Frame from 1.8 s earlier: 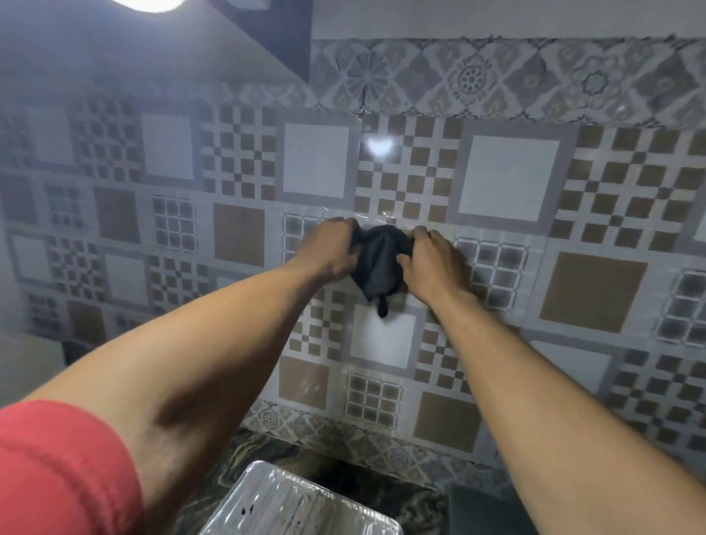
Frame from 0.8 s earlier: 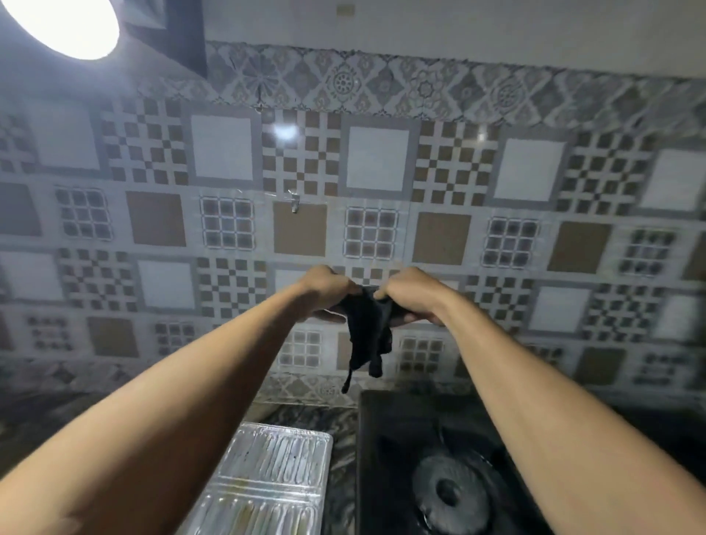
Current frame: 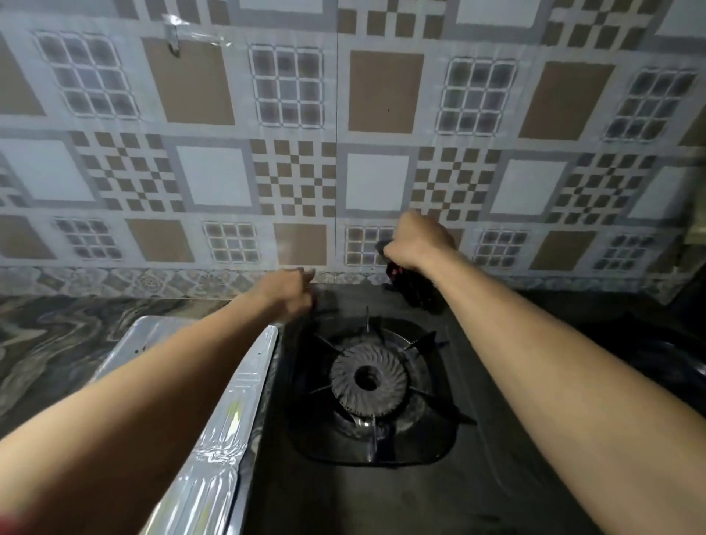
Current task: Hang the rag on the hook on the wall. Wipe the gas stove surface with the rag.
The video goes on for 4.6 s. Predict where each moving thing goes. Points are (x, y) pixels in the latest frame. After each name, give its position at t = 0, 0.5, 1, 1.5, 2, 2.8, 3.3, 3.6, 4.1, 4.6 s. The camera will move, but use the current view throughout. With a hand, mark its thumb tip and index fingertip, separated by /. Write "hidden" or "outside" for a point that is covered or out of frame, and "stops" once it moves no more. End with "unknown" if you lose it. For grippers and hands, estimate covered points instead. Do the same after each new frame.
black and red rag: (411, 283) (369, 308) (336, 301) (382, 304) (412, 295) (461, 310) (504, 330) (460, 329) (530, 313) (531, 337)
left hand: (314, 289)/(311, 271) (304, 308)/(302, 278) (303, 308)/(297, 277) (311, 301)/(298, 276) (340, 306)/(330, 283) (353, 311)/(338, 286) (351, 310)/(336, 286) (351, 313)/(335, 287) stops
right hand: (395, 248)/(402, 252) (362, 300)/(349, 288) (349, 300)/(326, 291) (386, 302)/(374, 282) (416, 295)/(408, 280) (466, 316)/(461, 297) (507, 337)/(506, 316) (466, 333)/(466, 311) (520, 317)/(536, 302) (526, 339)/(531, 330)

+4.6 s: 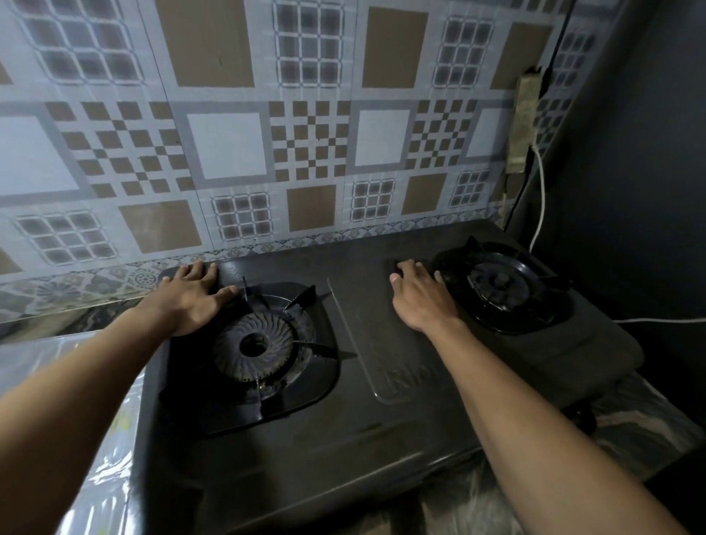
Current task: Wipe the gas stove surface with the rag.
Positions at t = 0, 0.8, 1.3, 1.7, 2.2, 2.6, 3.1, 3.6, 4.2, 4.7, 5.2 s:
black and red rag: (402, 271) (423, 296) (425, 301) (350, 285) (361, 331) (437, 309) (393, 363) (365, 336) (419, 314) (412, 279) (368, 239)
left hand: (235, 287)/(214, 260) (233, 286)/(225, 272) (234, 286)/(225, 271) (232, 284)/(215, 263) (228, 281)/(213, 265) (229, 283)/(218, 269) (225, 283)/(220, 271) (233, 280)/(214, 263) (249, 262)/(233, 258) (350, 261)/(336, 247) (343, 264)/(325, 247)
right hand: (396, 274)/(402, 266) (423, 304)/(431, 292) (428, 308)/(435, 296) (348, 292)/(338, 272) (364, 338)/(344, 319) (436, 318)/(433, 295) (396, 381)/(381, 349) (364, 350)/(363, 330) (420, 327)/(422, 300) (410, 291)/(409, 272) (370, 247)/(366, 232)

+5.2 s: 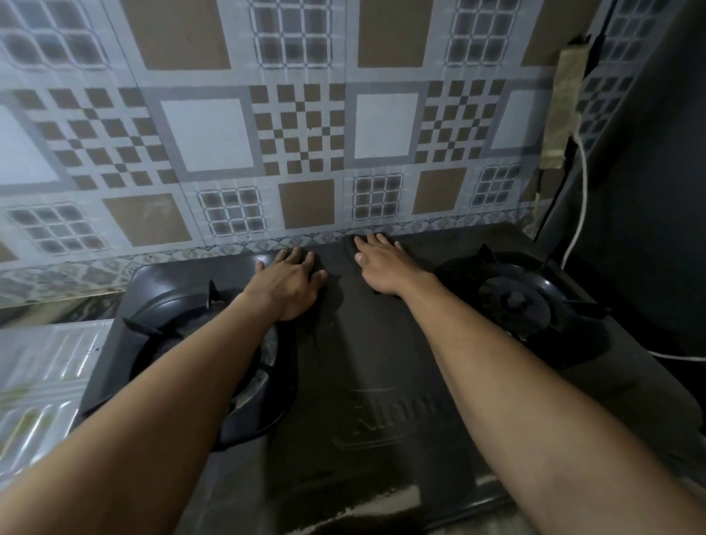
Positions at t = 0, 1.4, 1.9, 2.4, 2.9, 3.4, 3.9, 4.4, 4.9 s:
black and red rag: (360, 243) (459, 219) (455, 232) (452, 245) (402, 230) (379, 273) (379, 307) (411, 338) (406, 347)
left hand: (324, 271)/(310, 250) (373, 278)/(352, 248) (369, 278)/(347, 248) (344, 280)/(327, 250) (340, 275)/(324, 249) (329, 285)/(311, 253) (330, 287)/(310, 254) (331, 288)/(312, 255) (339, 334)/(321, 287)
right hand: (360, 252)/(359, 234) (438, 222)/(469, 211) unknown

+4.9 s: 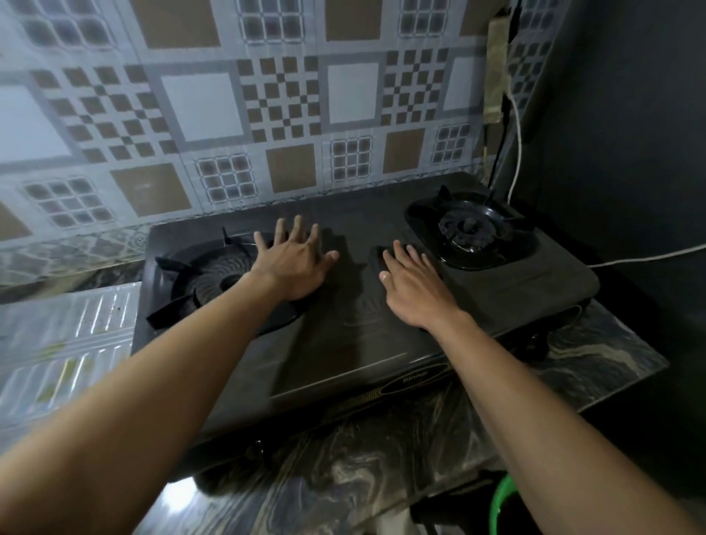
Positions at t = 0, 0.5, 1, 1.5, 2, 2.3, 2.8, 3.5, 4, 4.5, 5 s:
black and red rag: (388, 260) (376, 301) (475, 281) (539, 255) (515, 269) (443, 286) (388, 298) (334, 315) (283, 345) (173, 390) (326, 336)
left hand: (336, 253)/(315, 223) (338, 287)/(332, 256) (339, 286)/(336, 257) (339, 288)/(335, 258) (343, 287)/(337, 259) (341, 285)/(335, 258) (252, 304)/(257, 273) (194, 349)/(186, 284) (161, 351)/(181, 308) stops
right hand: (384, 271)/(387, 249) (371, 318)/(371, 288) (475, 290)/(477, 269) (538, 262)/(544, 251) (515, 279)/(517, 263) (442, 296)/(439, 274) (385, 309)/(386, 283) (326, 328)/(332, 299) (274, 359)/(282, 326) (160, 417)/(165, 375) (328, 354)/(331, 326)

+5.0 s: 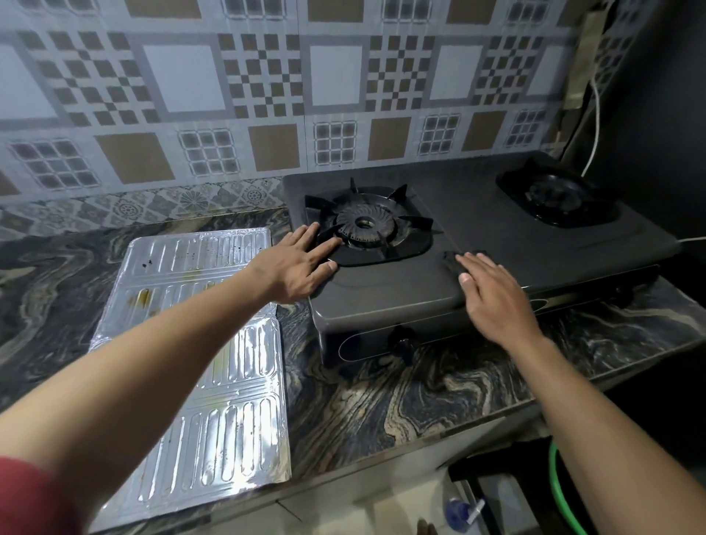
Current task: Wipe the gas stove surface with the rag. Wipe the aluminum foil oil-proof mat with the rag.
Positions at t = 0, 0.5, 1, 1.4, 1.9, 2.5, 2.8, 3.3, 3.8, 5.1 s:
black and red rag: (459, 263) (363, 282) (451, 269) (353, 292) (372, 286) (369, 251) (360, 251) (297, 252) (194, 258) (201, 258)
left hand: (336, 263)/(337, 233) (334, 263)/(337, 234) (336, 264)/(337, 234) (324, 265)/(328, 234) (350, 261)/(352, 255) (340, 212)/(342, 201) (322, 201)/(321, 221) (225, 244)/(246, 242) (137, 237)/(143, 239) (131, 281)/(139, 247)
right hand: (465, 274)/(460, 257) (358, 302)/(354, 278) (451, 280)/(448, 262) (357, 304)/(348, 282) (374, 257)/(362, 251) (375, 197)/(367, 202) (358, 194)/(342, 197) (307, 189)/(296, 199) (206, 209)/(206, 202) (170, 254)/(207, 236)

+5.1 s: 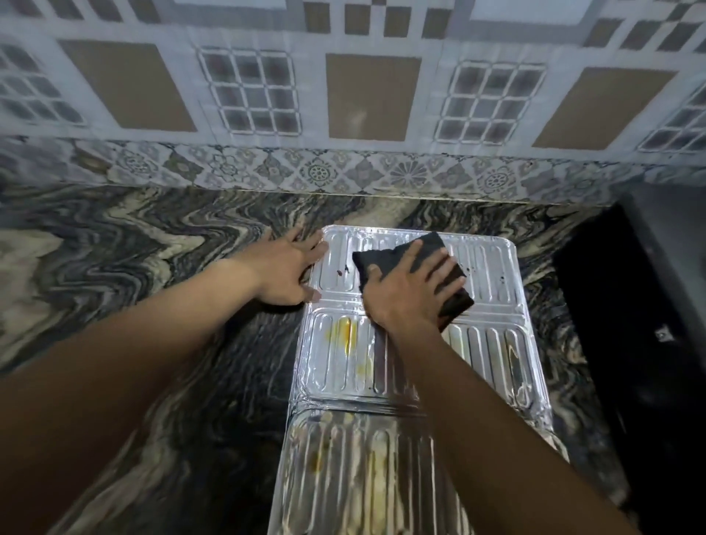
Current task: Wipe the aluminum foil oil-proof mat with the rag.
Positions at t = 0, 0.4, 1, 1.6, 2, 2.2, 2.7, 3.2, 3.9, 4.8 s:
black and red rag: (415, 278) (403, 268) (390, 304) (425, 274) (439, 275) (485, 275) (491, 309) (386, 282) (482, 339) (384, 330)
left hand: (321, 294)/(329, 237) (323, 306)/(324, 231) (323, 305)/(324, 231) (321, 307)/(324, 234) (321, 307)/(323, 233) (321, 307)/(324, 235) (322, 307)/(325, 235) (322, 308)/(325, 234) (325, 304)/(327, 235) (305, 401)/(311, 280)
right hand: (376, 264)/(425, 242) (367, 248)/(386, 219) (356, 309)/(343, 279) (387, 253)/(402, 225) (403, 256)/(414, 228) (450, 253)/(470, 228) (462, 285)/(488, 262) (348, 277)/(348, 244) (444, 320)/(466, 287) (345, 334)/(339, 296)

